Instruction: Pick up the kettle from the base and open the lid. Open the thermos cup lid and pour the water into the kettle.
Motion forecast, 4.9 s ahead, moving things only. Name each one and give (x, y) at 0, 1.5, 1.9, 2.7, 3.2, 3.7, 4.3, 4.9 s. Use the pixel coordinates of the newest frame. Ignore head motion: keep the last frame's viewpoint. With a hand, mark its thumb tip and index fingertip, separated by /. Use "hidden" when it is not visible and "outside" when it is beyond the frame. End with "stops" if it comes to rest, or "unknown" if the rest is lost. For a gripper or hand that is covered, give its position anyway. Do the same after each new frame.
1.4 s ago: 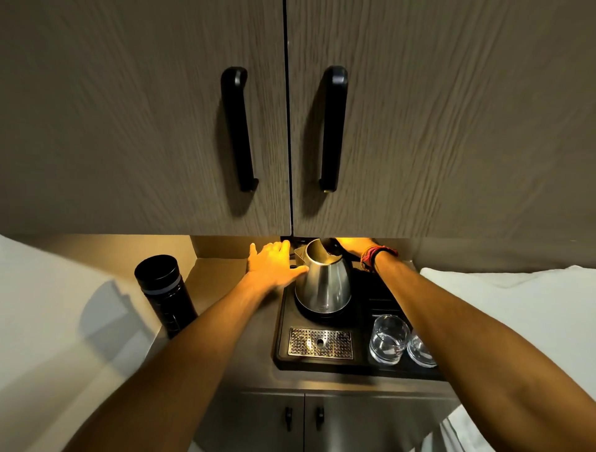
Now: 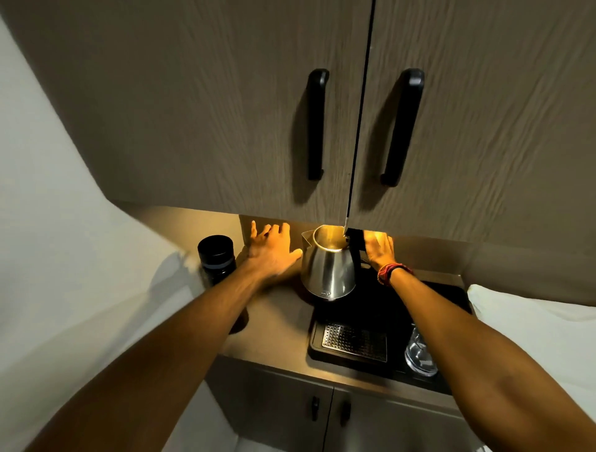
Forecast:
stainless steel electric kettle: (330, 264) (275, 286) stops
round black thermos lid: (216, 250) (219, 247) (218, 247) (271, 321) (280, 342) (276, 339) stops
left hand: (301, 248)/(285, 228) (232, 259)/(220, 230) (230, 260)/(221, 229) (280, 337)/(274, 306) (290, 324)/(281, 307) (235, 269)/(200, 244) (241, 280)/(218, 264) (250, 273)/(229, 257)
right hand: (365, 245)/(364, 249) (294, 249)/(304, 231) (294, 249)/(307, 234) (296, 252)/(307, 235) (298, 255)/(307, 238) (295, 252)/(306, 238) (296, 258)/(306, 242) (293, 257)/(305, 240)

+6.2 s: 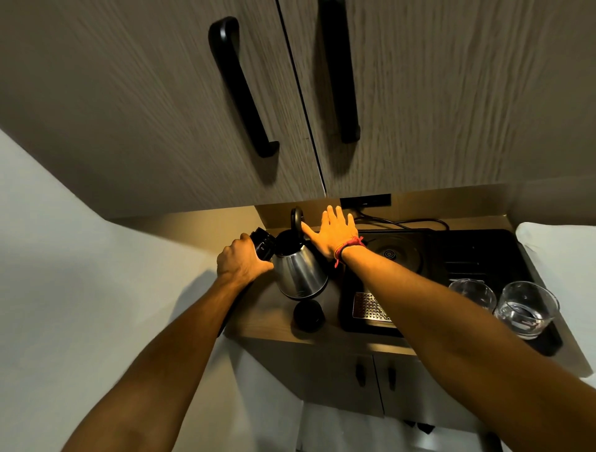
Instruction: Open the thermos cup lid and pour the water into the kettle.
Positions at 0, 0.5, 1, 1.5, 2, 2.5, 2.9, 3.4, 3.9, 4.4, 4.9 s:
black thermos cup: (250, 264) (250, 263) (251, 261) (250, 260) (249, 259) (248, 257) (249, 257) (249, 258) (246, 262) (252, 265) (241, 284)
left hand: (274, 263)/(248, 246) (270, 267)/(246, 248) (266, 267)/(245, 246) (264, 267)/(242, 244) (263, 265)/(241, 243) (262, 263)/(240, 241) (262, 263)/(241, 241) (262, 263)/(241, 240) (274, 258)/(248, 239) (268, 244)/(248, 236) (258, 267)/(230, 257)
right hand: (303, 225)/(328, 211) (303, 225)/(328, 212) (303, 224)/(329, 211) (304, 224)/(330, 211) (304, 224)/(330, 211) (304, 225)/(330, 211) (304, 224)/(329, 212) (304, 225)/(329, 212) (304, 225)/(330, 212) (305, 226)/(328, 212) (312, 236)/(317, 219)

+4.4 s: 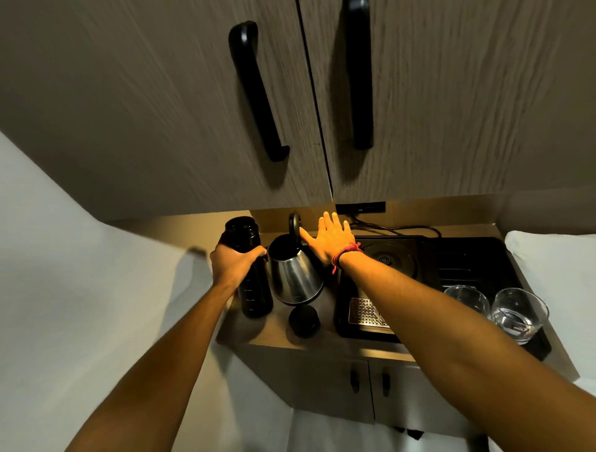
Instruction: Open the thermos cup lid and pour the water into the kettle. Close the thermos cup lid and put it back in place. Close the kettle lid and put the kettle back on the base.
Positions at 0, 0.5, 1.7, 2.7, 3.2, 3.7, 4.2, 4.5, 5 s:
black thermos cup: (249, 270) (239, 289) (236, 285) stops
round black thermos lid: (304, 321) (304, 321) (293, 304) (220, 251) stops
left hand: (264, 249)/(244, 240) (253, 272)/(225, 261) (296, 318)/(286, 282) (229, 258)/(226, 234) (251, 248)/(238, 225) (256, 232)/(240, 211) (273, 263)/(274, 246) (280, 273)/(272, 239) (285, 281)/(274, 242)
right hand: (302, 231)/(324, 217) (308, 241)/(313, 224) (308, 242)/(314, 225) (307, 251)/(306, 225) (308, 250)/(305, 225) (307, 253)/(302, 227) (278, 244)/(299, 229) (282, 249)/(284, 229) (283, 252)/(285, 232)

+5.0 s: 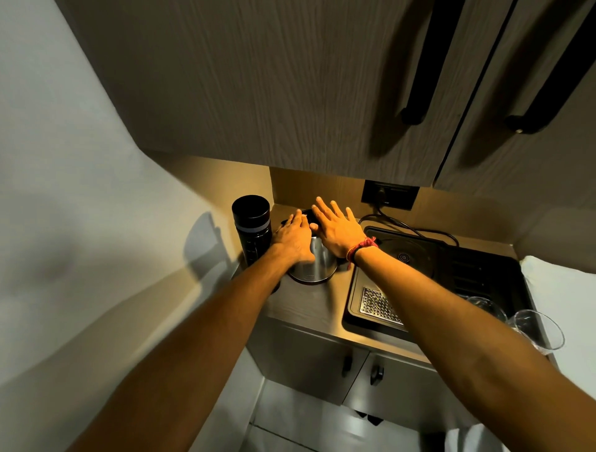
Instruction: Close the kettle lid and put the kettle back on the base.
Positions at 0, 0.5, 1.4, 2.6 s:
stainless steel electric kettle: (312, 252) (316, 249) (381, 227) (423, 246)
left hand: (309, 257)/(303, 215) (330, 254)/(307, 208) (396, 230)/(371, 184) (427, 246)/(411, 197)
right hand: (313, 227)/(316, 207) (342, 235)/(340, 226) (429, 213)/(426, 222) (463, 240)/(482, 214)

